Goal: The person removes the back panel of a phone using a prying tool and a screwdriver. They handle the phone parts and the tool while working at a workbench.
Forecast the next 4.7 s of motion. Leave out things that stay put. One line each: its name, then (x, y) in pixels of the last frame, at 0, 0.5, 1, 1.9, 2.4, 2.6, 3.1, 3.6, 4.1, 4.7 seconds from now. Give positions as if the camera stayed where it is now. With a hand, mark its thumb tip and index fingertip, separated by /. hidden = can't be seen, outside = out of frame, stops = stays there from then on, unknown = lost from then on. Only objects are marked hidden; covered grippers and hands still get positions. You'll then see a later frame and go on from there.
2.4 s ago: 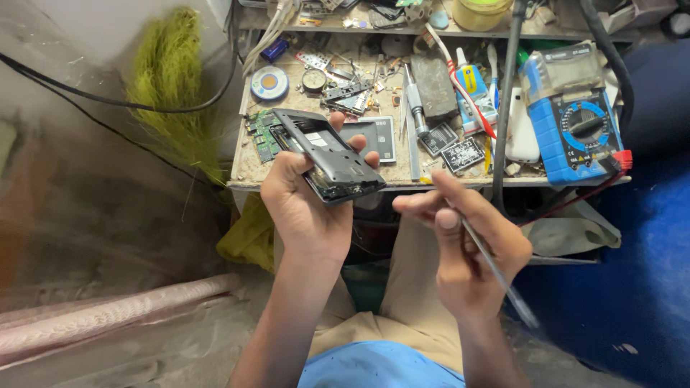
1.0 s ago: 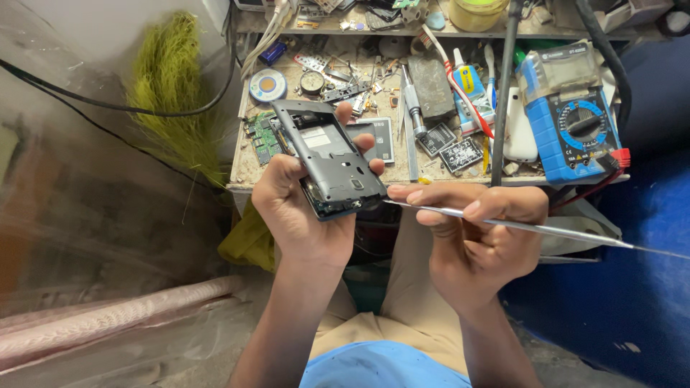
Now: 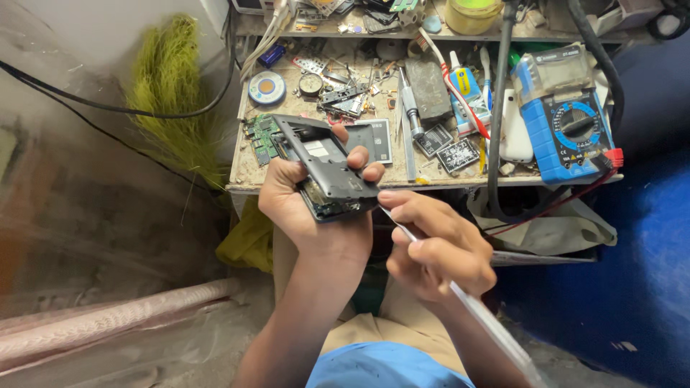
black phone with loose rear frame: (326, 168) (331, 174) (315, 171) (315, 166) (309, 165) (311, 168) (323, 169) (324, 170) (321, 168) (340, 207)
long flat metal prying tool: (461, 295) (518, 242) (519, 242) (535, 229) (537, 226) (541, 225) (525, 249) (481, 280) (511, 281) (448, 290)
left hand: (297, 163)/(320, 125) (300, 167)/(318, 134) (290, 166)/(305, 128) (300, 161)/(296, 131) (303, 166)/(267, 127) (306, 167)/(266, 125) (323, 170)/(281, 129) (315, 170)/(278, 125) (282, 165)/(308, 122) (338, 236)/(309, 112)
right hand: (386, 230)/(425, 236) (436, 202)/(473, 211) (422, 195)/(451, 204) (450, 183)/(466, 180) (434, 189)/(441, 188) (433, 186)/(442, 194) (438, 185)/(435, 184) (429, 184)/(424, 193) (460, 239)/(447, 204) (430, 236)/(425, 220)

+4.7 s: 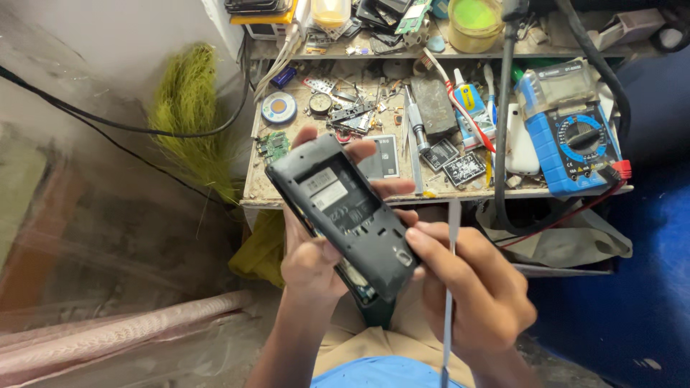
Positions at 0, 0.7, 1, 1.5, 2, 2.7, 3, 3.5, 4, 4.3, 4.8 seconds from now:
black phone with loose rear frame: (342, 218) (328, 223) (334, 220) (332, 208) (334, 210) (339, 220) (346, 220) (351, 229) (351, 234) (344, 240) (349, 237)
long flat metal prying tool: (450, 296) (497, 324) (498, 314) (529, 240) (524, 250) (507, 198) (490, 199) (535, 262) (518, 299) (495, 318) (494, 304)
left hand: (339, 246)/(311, 128) (317, 224)/(314, 137) (318, 206)/(364, 174) (320, 197)/(324, 180) (321, 209)/(331, 188) (330, 213)/(332, 206) (338, 208)/(352, 198) (344, 218)/(367, 201) (339, 219)/(350, 201) (337, 227)/(349, 213) (344, 230)/(346, 215)
right hand: (431, 243)/(424, 228) (468, 286)/(469, 254) (451, 282)/(440, 236) (425, 220)/(458, 208) (418, 223)/(457, 224) (418, 215)/(457, 211) (420, 214)/(451, 207) (438, 232)/(482, 253) (429, 239)/(479, 261) (417, 256)/(474, 271) (416, 243)/(453, 268)

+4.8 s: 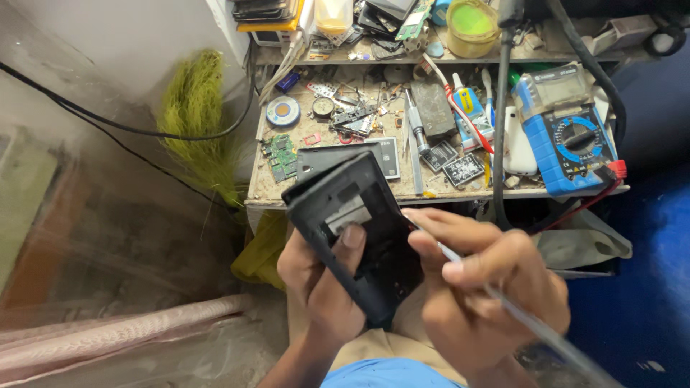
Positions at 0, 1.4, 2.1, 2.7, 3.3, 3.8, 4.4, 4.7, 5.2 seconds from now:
black phone with loose rear frame: (355, 235) (365, 234) (340, 254) (344, 247) (326, 224) (331, 231) (333, 235) (334, 234) (344, 237)
long flat metal prying tool: (500, 299) (504, 201) (418, 124) (398, 141) stops
silver precision screwdriver: (416, 123) (416, 123) (416, 123) (415, 121) (433, 167) (415, 232) (408, 234) stops
left hand: (351, 228)/(352, 214) (358, 217)/(373, 199) (332, 244)/(342, 237) (336, 236)/(345, 229) (318, 217)/(326, 207) (325, 224)/(328, 211) (330, 230)/(330, 223) (332, 229)/(332, 219) (342, 233)/(338, 217)
right hand: (422, 240)/(460, 264) (456, 207)/(481, 205) (435, 180)/(435, 150) (420, 133)/(438, 127) (453, 169)/(439, 168) (441, 244)/(440, 225) (436, 246)/(440, 226) (435, 246)/(438, 226) (430, 249)/(435, 228)

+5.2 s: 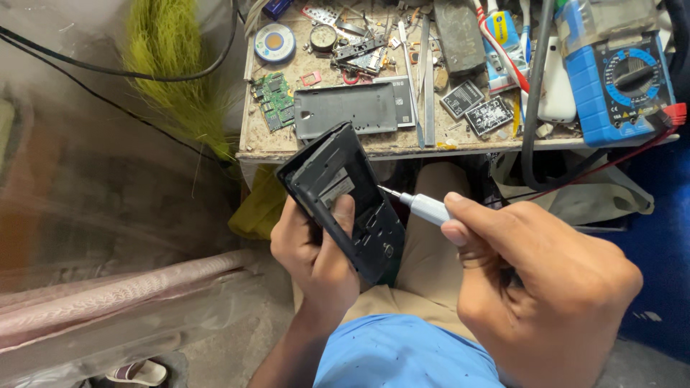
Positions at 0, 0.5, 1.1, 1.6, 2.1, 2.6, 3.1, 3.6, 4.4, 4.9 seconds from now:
black phone with loose rear frame: (344, 203) (342, 203) (350, 204) (364, 203) (367, 201) (363, 190) (360, 182) (363, 183) (357, 182) (355, 182)
silver precision screwdriver: (438, 213) (453, 211) (456, 211) (452, 198) (456, 192) (447, 166) (425, 165) (421, 171) (415, 169) (415, 173)
left hand: (341, 198)/(336, 178) (342, 197)/(337, 184) (351, 199)/(344, 183) (368, 197)/(365, 185) (367, 193)/(367, 191) (362, 175)/(362, 183) (358, 173)/(361, 171) (360, 175)/(362, 172) (351, 176)/(357, 178) (349, 175)/(356, 176)
right hand: (452, 219)/(460, 194) (429, 202)/(449, 194) (442, 200)/(465, 198) (436, 212)/(442, 177) (432, 202)/(438, 171) (444, 186)/(433, 159) (434, 177)/(423, 161) (421, 185)/(420, 148) (410, 179)/(414, 138) (416, 185)/(412, 140)

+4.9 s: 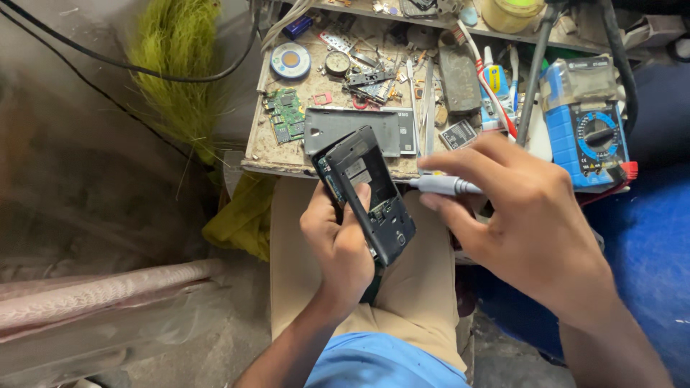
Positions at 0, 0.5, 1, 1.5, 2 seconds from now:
black phone with loose rear frame: (364, 195) (370, 195) (370, 196) (321, 196) (310, 203)
silver precision screwdriver: (447, 185) (455, 188) (461, 185) (414, 118) (404, 124)
left hand: (360, 188)/(366, 190) (364, 188)/(370, 191) (359, 186)/(367, 186) (307, 187)/(314, 176) (295, 190)/(303, 180)
right hand: (428, 202)/(429, 161) (430, 195)/(436, 164) (439, 189)/(444, 164) (411, 120)/(407, 123) (380, 132)/(395, 129)

